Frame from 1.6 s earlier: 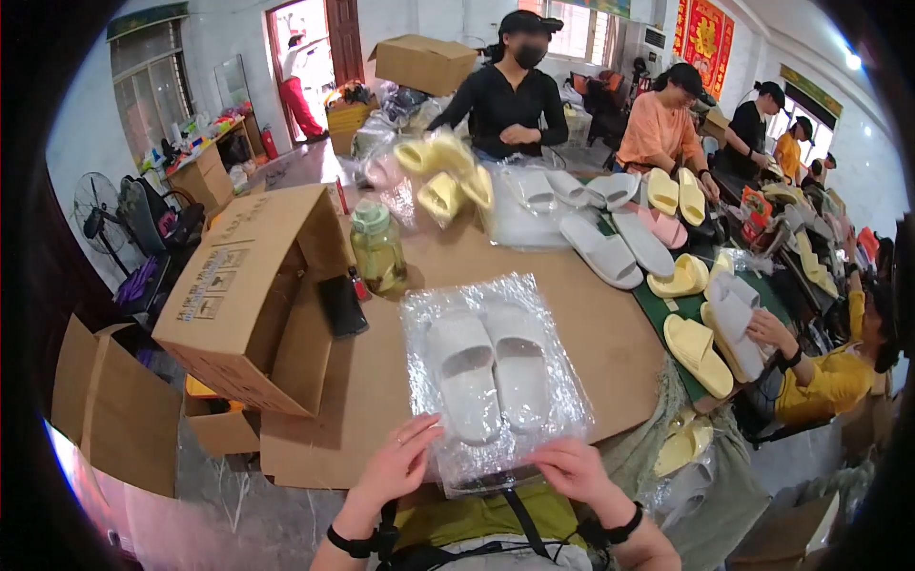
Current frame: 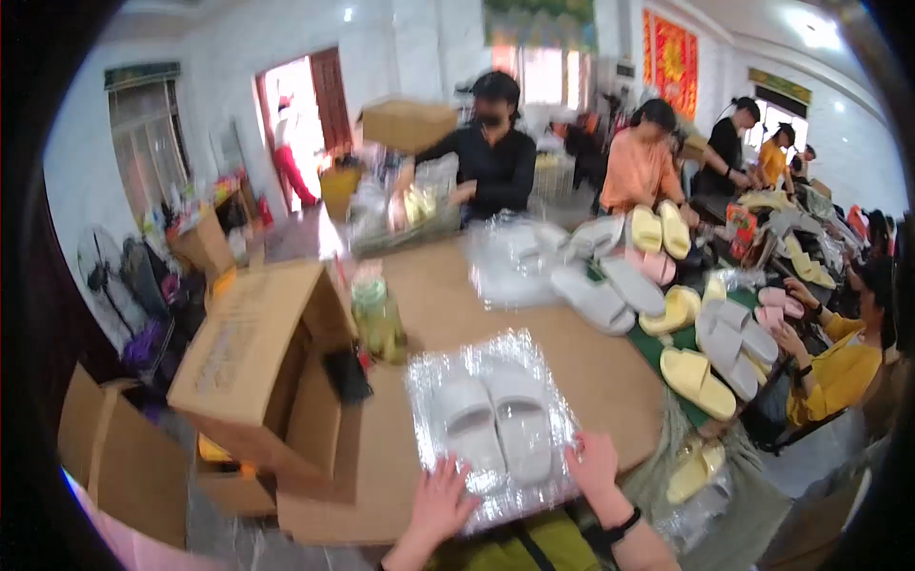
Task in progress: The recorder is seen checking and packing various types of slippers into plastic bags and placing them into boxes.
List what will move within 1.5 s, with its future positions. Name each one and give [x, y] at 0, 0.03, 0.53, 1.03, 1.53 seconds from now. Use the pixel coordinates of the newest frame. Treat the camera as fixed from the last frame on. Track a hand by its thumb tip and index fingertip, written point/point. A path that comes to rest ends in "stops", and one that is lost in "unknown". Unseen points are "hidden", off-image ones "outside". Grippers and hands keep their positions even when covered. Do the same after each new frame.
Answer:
right hand: [570, 447]/[580, 440] [570, 448]/[581, 435] [497, 478]/[499, 461] stops

